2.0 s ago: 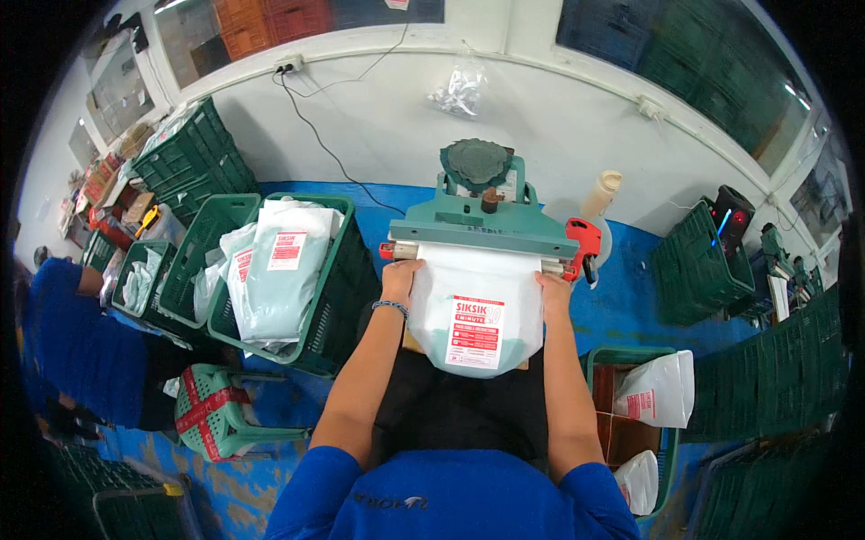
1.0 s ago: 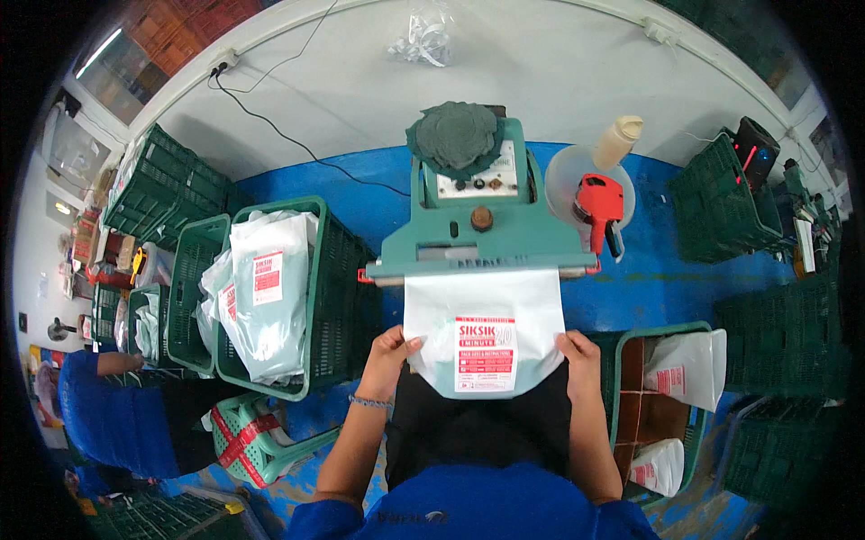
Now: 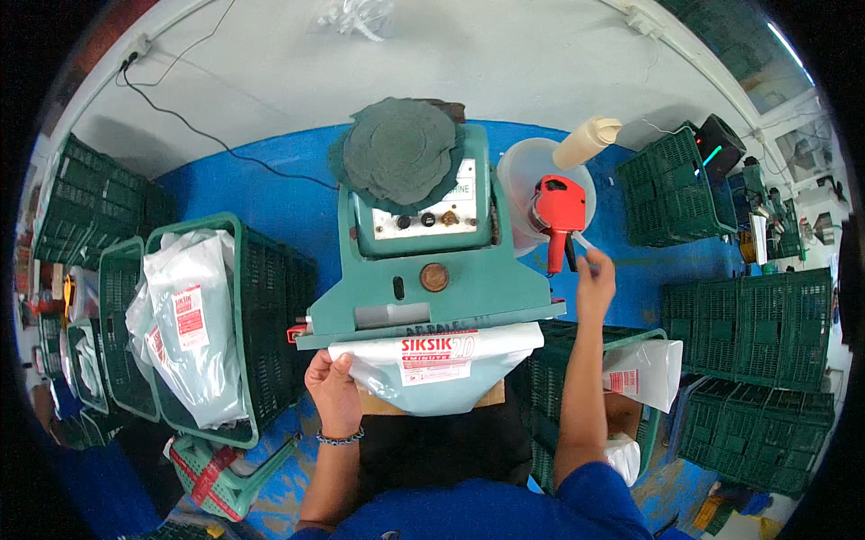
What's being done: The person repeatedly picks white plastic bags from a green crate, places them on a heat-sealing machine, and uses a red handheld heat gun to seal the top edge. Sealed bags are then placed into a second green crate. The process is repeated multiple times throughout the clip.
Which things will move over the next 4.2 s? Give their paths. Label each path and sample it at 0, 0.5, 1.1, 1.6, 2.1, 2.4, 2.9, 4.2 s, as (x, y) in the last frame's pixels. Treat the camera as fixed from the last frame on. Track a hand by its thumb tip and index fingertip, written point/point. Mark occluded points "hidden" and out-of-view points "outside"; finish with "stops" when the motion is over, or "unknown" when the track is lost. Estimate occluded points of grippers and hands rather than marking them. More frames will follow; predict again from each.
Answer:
red handheld label gun: (560, 211) (599, 235) (519, 414) (604, 375) (565, 203) (556, 199) stops
left hand: (344, 353)/(342, 356) (346, 345)/(346, 347) (353, 337)/(358, 328) (358, 342)/(363, 333) (416, 414)/(375, 363) (429, 411)/(389, 368) (428, 401)/(404, 374) (436, 411)/(418, 384)
right hand: (579, 258)/(588, 255) (581, 283)/(584, 269) (488, 439)/(499, 421) (570, 405)/(578, 390) (557, 236)/(578, 229) (606, 301)/(614, 282) (465, 379)/(498, 346) (467, 387)/(492, 358)

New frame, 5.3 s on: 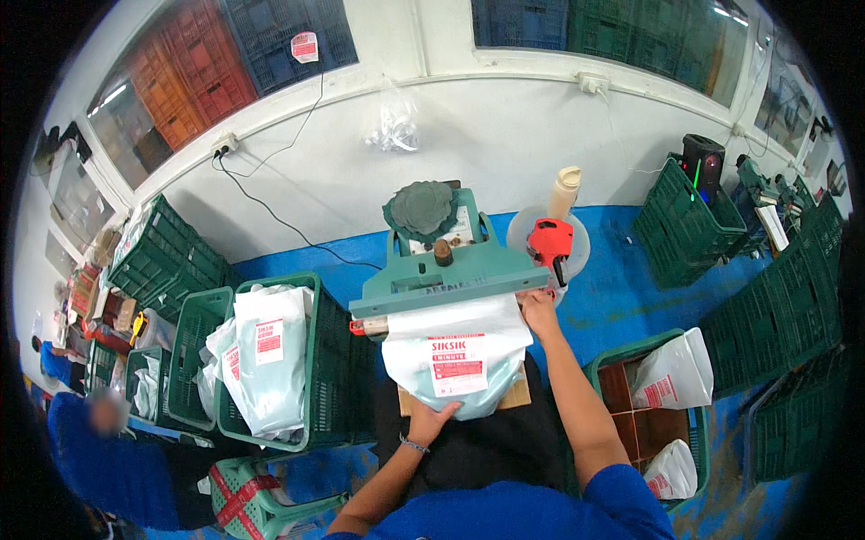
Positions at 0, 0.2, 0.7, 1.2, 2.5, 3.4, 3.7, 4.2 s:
white plastic bag with red label: (457, 356) (458, 357) (453, 357) (328, 393) (272, 355) stops
white plastic bag with red label: (673, 374) (673, 374) (673, 374) hidden (692, 370) (726, 343) (668, 338) (478, 333)
left hand: (460, 404)/(448, 385) (462, 411)/(450, 390) (393, 375)/(405, 373) (253, 383)/(254, 383) (306, 405)/(303, 396) (562, 343)/(562, 306) (670, 323)/(663, 307) (393, 294)/(402, 285)
right hand: (524, 296)/(515, 296) (537, 310)/(527, 310) (520, 350)/(518, 348) (562, 340)/(551, 346) (650, 350)/(671, 340) (747, 272)/(745, 298) (704, 248)/(707, 271) (556, 313)/(555, 297)

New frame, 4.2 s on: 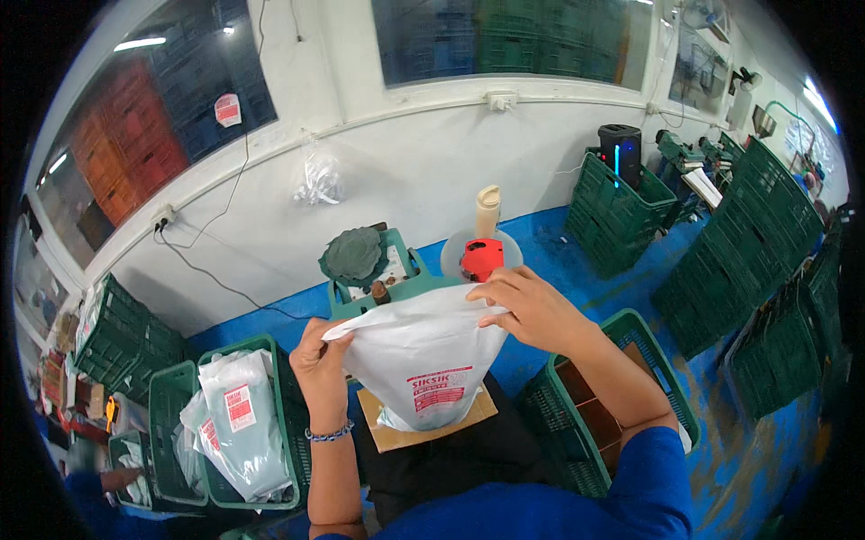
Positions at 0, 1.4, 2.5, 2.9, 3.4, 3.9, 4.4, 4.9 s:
white plastic bag with red label: (422, 358) (385, 381) (354, 389) (372, 382) (386, 372) (384, 354) (412, 386) (409, 381)
left hand: (342, 340)/(347, 331) (297, 344)/(313, 342) (277, 348)/(280, 345) (305, 357)/(308, 345) (338, 379)/(339, 370) (342, 373)/(341, 380) (379, 401)/(381, 410) (361, 387)/(367, 388)
right hand: (490, 325)/(486, 311) (466, 343)/(475, 315) (502, 294)/(513, 288) (459, 319)/(461, 296) (476, 332)/(468, 328) (495, 313)/(485, 309) (467, 366)/(465, 374) (463, 348)/(461, 353)

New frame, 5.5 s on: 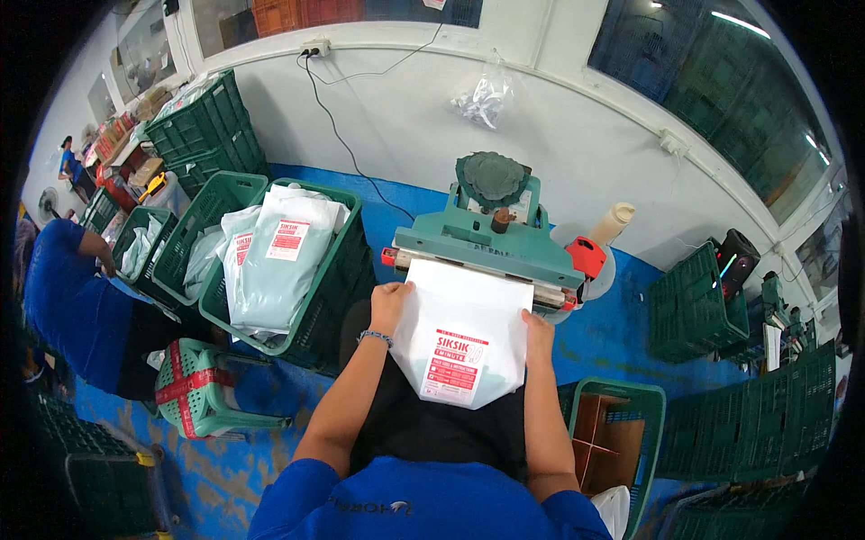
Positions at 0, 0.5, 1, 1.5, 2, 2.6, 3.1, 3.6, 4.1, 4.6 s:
white plastic bag with red label: (464, 333) (467, 335) (463, 337) (467, 319) (458, 339) (468, 328) (471, 328) (466, 340) (454, 354) (461, 343)
red handheld label gun: (584, 259) (584, 259) (584, 259) (584, 259) (585, 263) (549, 394) (527, 396) (607, 292) (581, 263) (580, 261)
left hand: (411, 283)/(410, 293) (412, 273)/(414, 284) (410, 321)/(414, 321) (408, 283)/(411, 278) (409, 316)/(408, 311) (427, 321)/(422, 311) (419, 316)/(422, 308) (444, 380)/(434, 340) (439, 386)/(434, 358) (443, 384)/(439, 355)
right hand: (524, 310)/(519, 316) (528, 303)/(523, 308) (526, 358)/(519, 363) (590, 297)/(587, 304) (566, 291)/(583, 291) (519, 428)/(526, 415) (522, 448)/(534, 427) (596, 331)/(607, 326) (571, 294)/(595, 289) (521, 364)/(549, 350)

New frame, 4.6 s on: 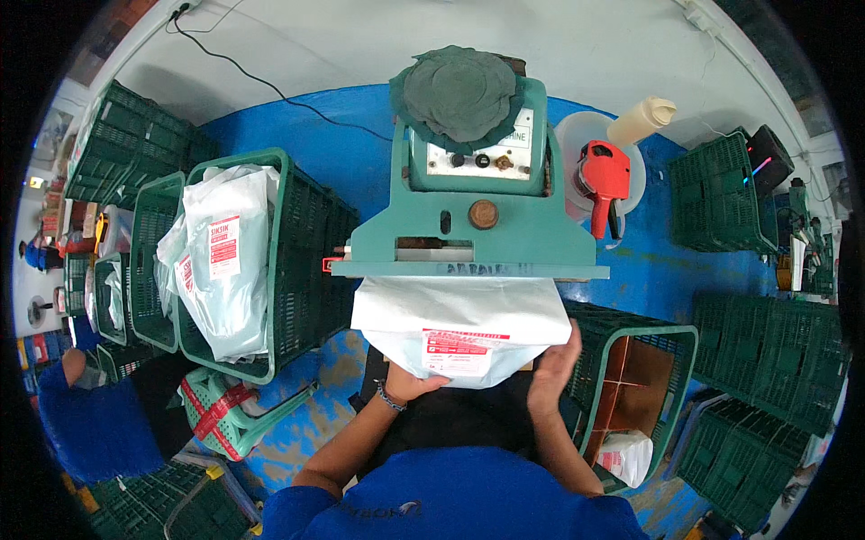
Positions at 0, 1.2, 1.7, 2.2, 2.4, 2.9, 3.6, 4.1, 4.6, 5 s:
white plastic bag with red label: (459, 331) (468, 321) (469, 320) (472, 317) (470, 318) (470, 315) (467, 318) (457, 306) (450, 300) (451, 299)
left hand: (448, 383)/(437, 340) (454, 382)/(443, 336) (453, 380)/(443, 334) (455, 380)/(443, 332) (455, 378)/(444, 333) (457, 381)/(447, 337) (453, 384)/(432, 330) (449, 367)/(430, 324) (444, 364)/(431, 328) (444, 368)/(435, 336)
right hand: (537, 369)/(571, 324) (488, 358)/(511, 334) (481, 364)/(507, 336) (479, 362)/(505, 334) (477, 365)/(503, 335) (480, 364)/(508, 335) (479, 362)/(503, 333) (484, 360)/(523, 321) (536, 351)/(544, 319) (564, 270)/(560, 251)

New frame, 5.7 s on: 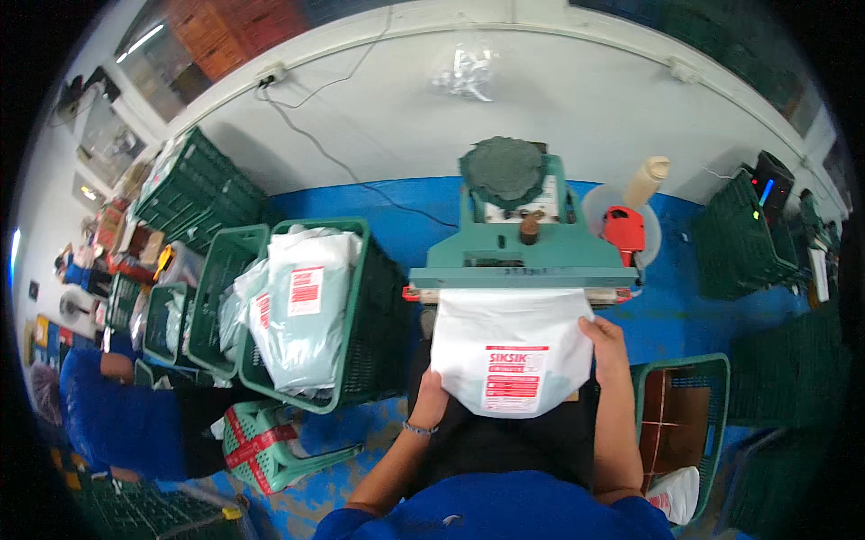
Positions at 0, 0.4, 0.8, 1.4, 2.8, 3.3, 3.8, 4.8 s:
white plastic bag with red label: (512, 351) (521, 370) (325, 357) (308, 306) stops
white plastic bag with red label: (674, 494) hidden hidden hidden (678, 497) (724, 504) (654, 412) (560, 400)
left hand: (455, 374)/(456, 356) (447, 392)/(453, 387) (246, 310)/(244, 309) (301, 343)/(303, 347) (404, 381)/(408, 375) (575, 381)/(579, 369) (656, 402)/(662, 399) (417, 349)/(416, 349)
right hand: (583, 320)/(574, 320) (607, 355)/(602, 347) (600, 361)/(604, 358) (516, 412)/(516, 411) (698, 515)/(697, 513) unknown

